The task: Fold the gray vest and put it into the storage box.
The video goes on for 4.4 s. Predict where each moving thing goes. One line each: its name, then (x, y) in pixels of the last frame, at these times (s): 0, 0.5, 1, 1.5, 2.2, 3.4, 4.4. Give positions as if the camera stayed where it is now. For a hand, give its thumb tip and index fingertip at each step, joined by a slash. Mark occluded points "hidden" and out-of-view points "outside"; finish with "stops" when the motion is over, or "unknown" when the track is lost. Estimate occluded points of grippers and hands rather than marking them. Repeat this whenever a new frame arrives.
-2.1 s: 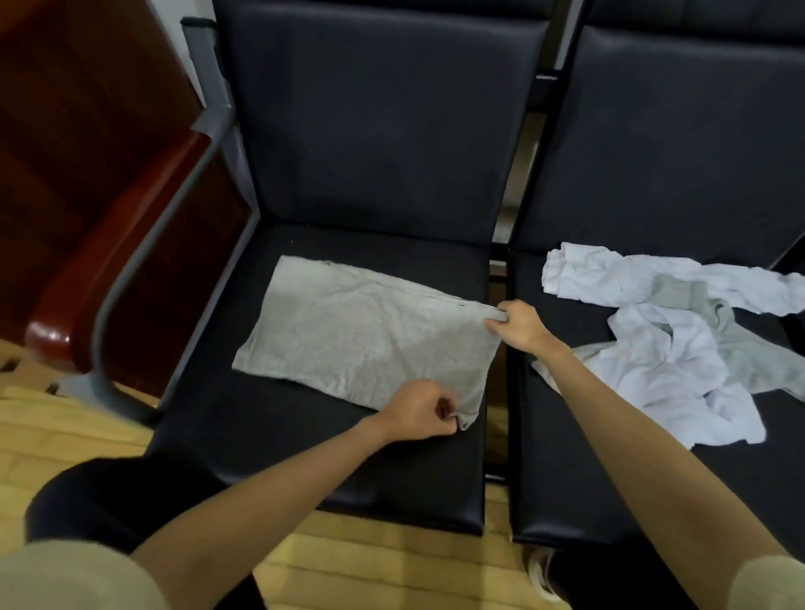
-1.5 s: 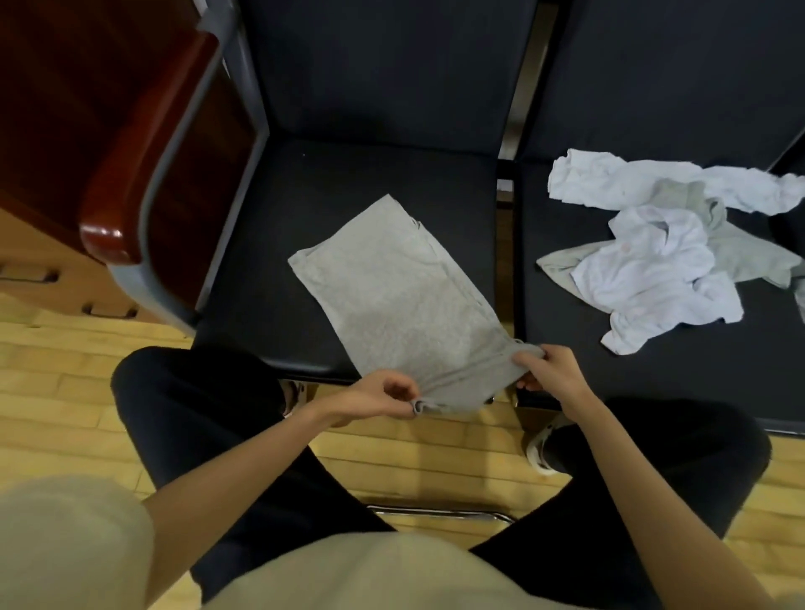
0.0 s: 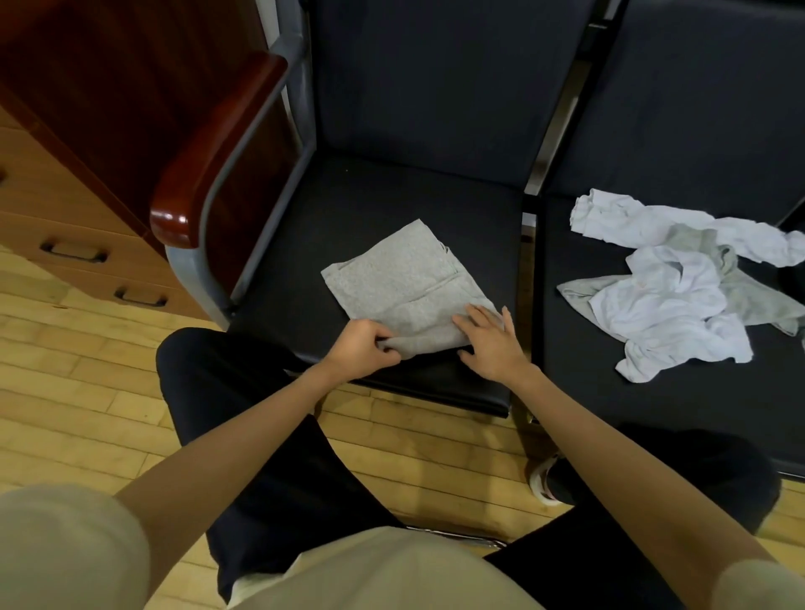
gray vest: (409, 292) (395, 329) (387, 310) (403, 337) (441, 359) hidden hidden
left hand: (389, 354)/(379, 359) (342, 343)/(340, 348) (327, 291)/(315, 313) (365, 320)/(344, 328) (349, 320)/(349, 336) unknown
right hand: (460, 350)/(455, 314) (444, 307)/(464, 317) (431, 276)/(452, 284) (447, 315)/(465, 313) (494, 334)/(507, 333) outside unknown

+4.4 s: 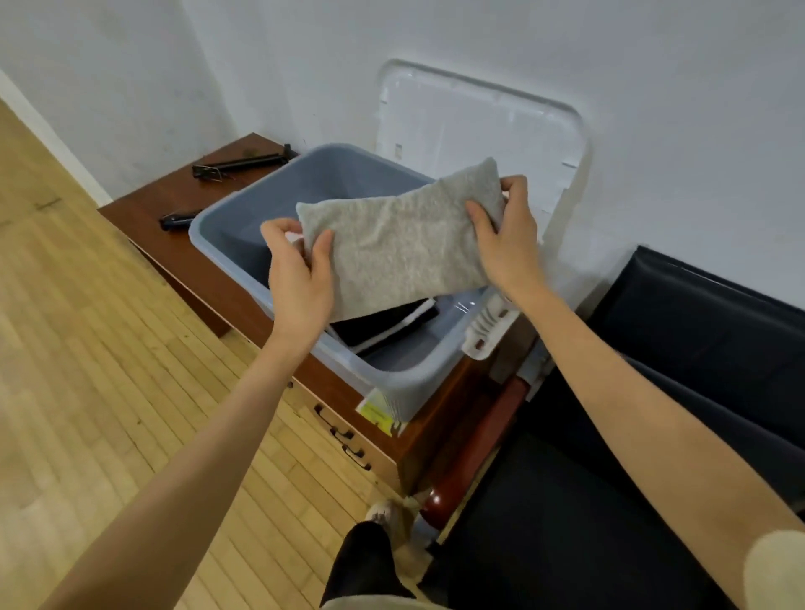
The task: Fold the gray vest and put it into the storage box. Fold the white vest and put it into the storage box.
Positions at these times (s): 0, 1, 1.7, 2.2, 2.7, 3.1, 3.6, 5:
gray vest: (400, 245) (414, 325) (407, 336) hidden hidden hidden hidden hidden
left hand: (325, 231)/(304, 225) (388, 358)/(392, 368) (398, 265)/(393, 262) (532, 371)/(528, 324) (599, 492)/(607, 442) (734, 601)/(739, 552) outside outside
right hand: (472, 197)/(489, 193) (444, 308)/(451, 304) (444, 239)/(452, 236) (648, 391)/(658, 348) (704, 605)/(734, 566) outside outside outside

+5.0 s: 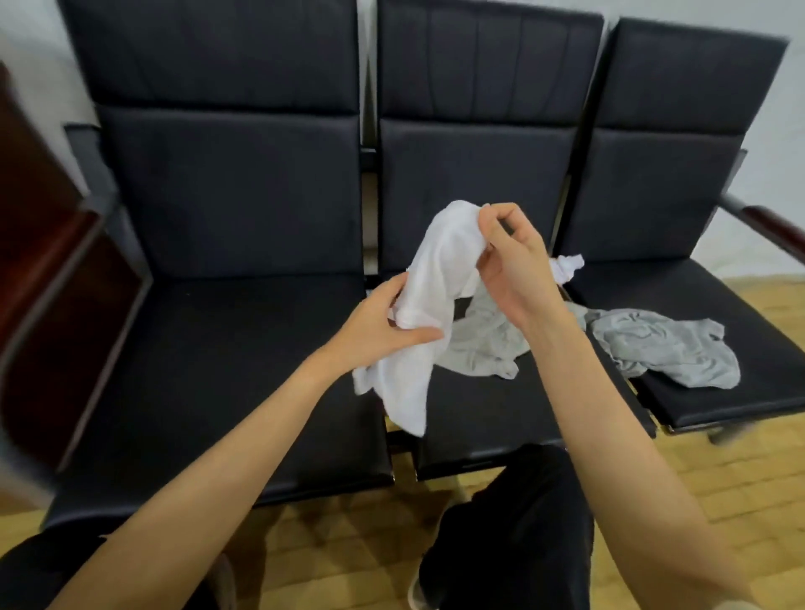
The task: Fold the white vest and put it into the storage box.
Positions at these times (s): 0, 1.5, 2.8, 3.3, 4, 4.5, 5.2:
white vest: (421, 308) (242, 360) (261, 352) (242, 373) (245, 405) (273, 402) (260, 414)
left hand: (442, 327)/(431, 276) (138, 230)/(155, 248) (162, 357)/(187, 362) (135, 370)/(132, 366) (249, 523)/(253, 499) (257, 512)/(269, 505) (210, 506)/(208, 497)
right hand: (478, 216)/(480, 228) (362, 317)/(373, 322) (282, 400)/(286, 388) (212, 434)/(231, 459) (396, 436)/(378, 408) (376, 441)/(378, 437) (357, 446)/(360, 445)

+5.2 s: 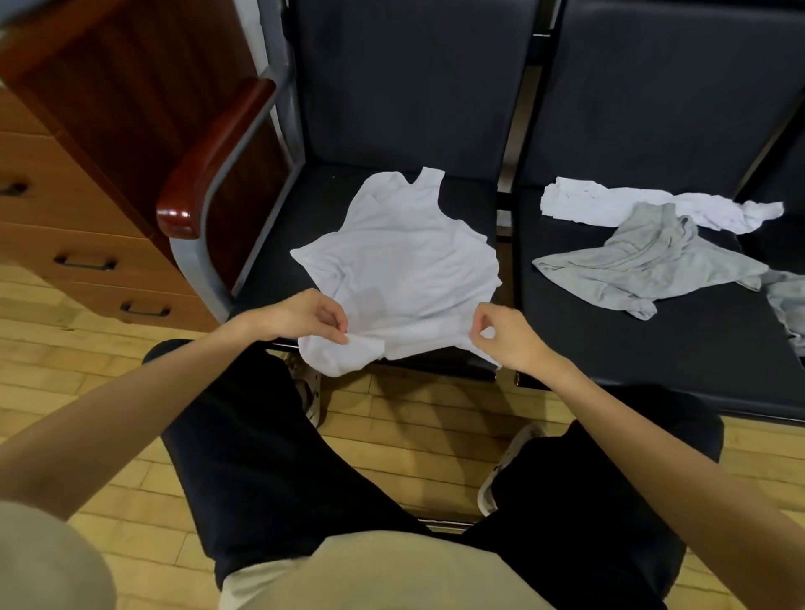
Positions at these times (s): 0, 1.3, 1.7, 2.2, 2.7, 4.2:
white vest: (402, 274) (398, 303) (397, 282) (395, 279) (385, 268) (393, 238)
left hand: (347, 342)/(345, 336) (333, 376)/(332, 372) (313, 256)/(292, 264) (290, 237)/(287, 232) (300, 210)/(294, 211) (354, 100)/(343, 92)
right hand: (473, 334)/(476, 333) (428, 373)/(430, 376) (476, 269)/(482, 260) (475, 242)/(483, 244) (488, 216)/(498, 209) (465, 113)/(460, 112)

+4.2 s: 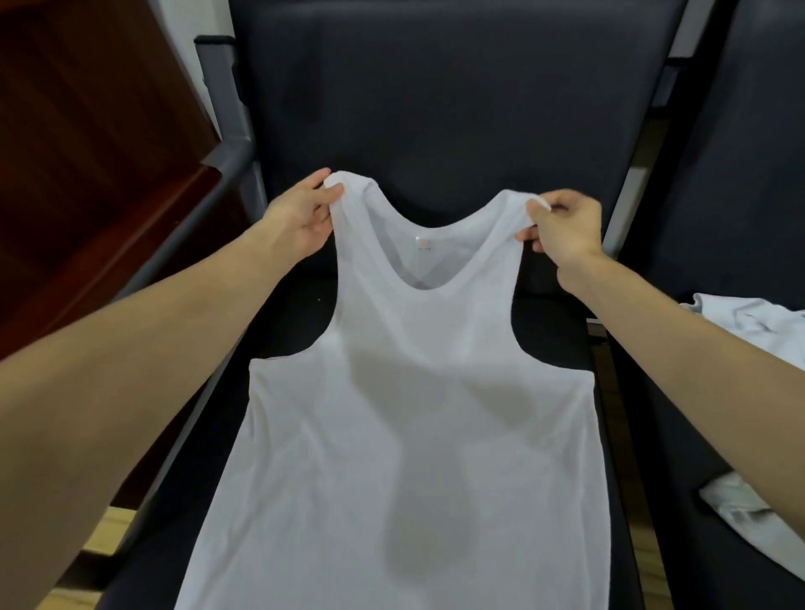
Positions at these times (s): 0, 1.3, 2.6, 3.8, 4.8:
white vest: (415, 434) (418, 428) (409, 457) (394, 555) (397, 562)
left hand: (344, 190)/(329, 175) (352, 205)/(348, 198) (338, 280)/(338, 275) (334, 291)/(319, 294) (275, 379)/(258, 359)
right hand: (538, 203)/(531, 205) (492, 247)/(495, 237) (458, 320)/(461, 314) (492, 325)/(515, 324) (576, 395)/(588, 376)

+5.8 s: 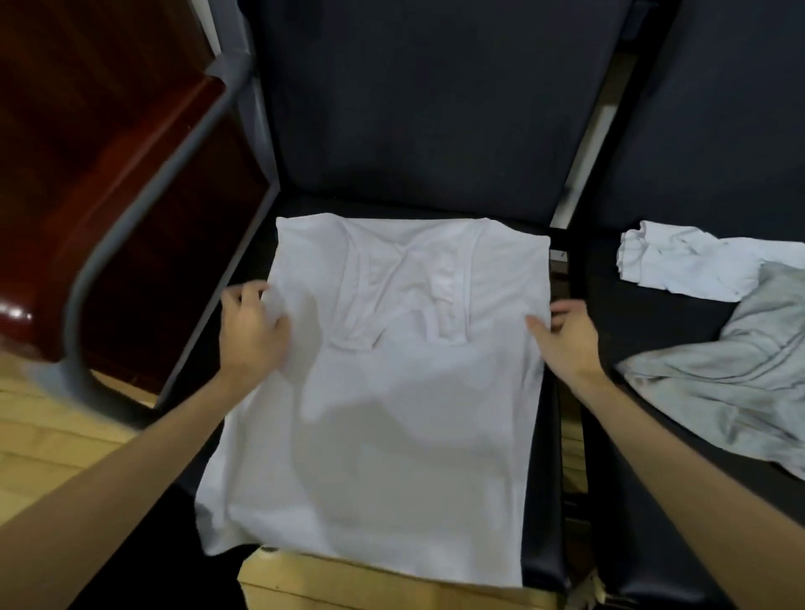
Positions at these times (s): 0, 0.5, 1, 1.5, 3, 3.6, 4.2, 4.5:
white vest: (390, 390) (394, 395) (403, 405) (402, 408) (410, 322) (420, 327) (423, 328) (401, 322)
left hand: (282, 319)/(265, 290) (228, 480)/(206, 467) (186, 482)/(193, 484) (211, 487)/(206, 505) (261, 228)/(269, 225) (382, 267)/(386, 256) (399, 237)/(402, 235) (486, 314)/(475, 305)
right hand: (529, 316)/(550, 310) (509, 479)/(530, 485) (604, 496)/(606, 505) (565, 516)/(568, 534) (583, 261)/(551, 290) (517, 274)/(511, 257) (519, 249)/(524, 248) (519, 264)/(537, 257)

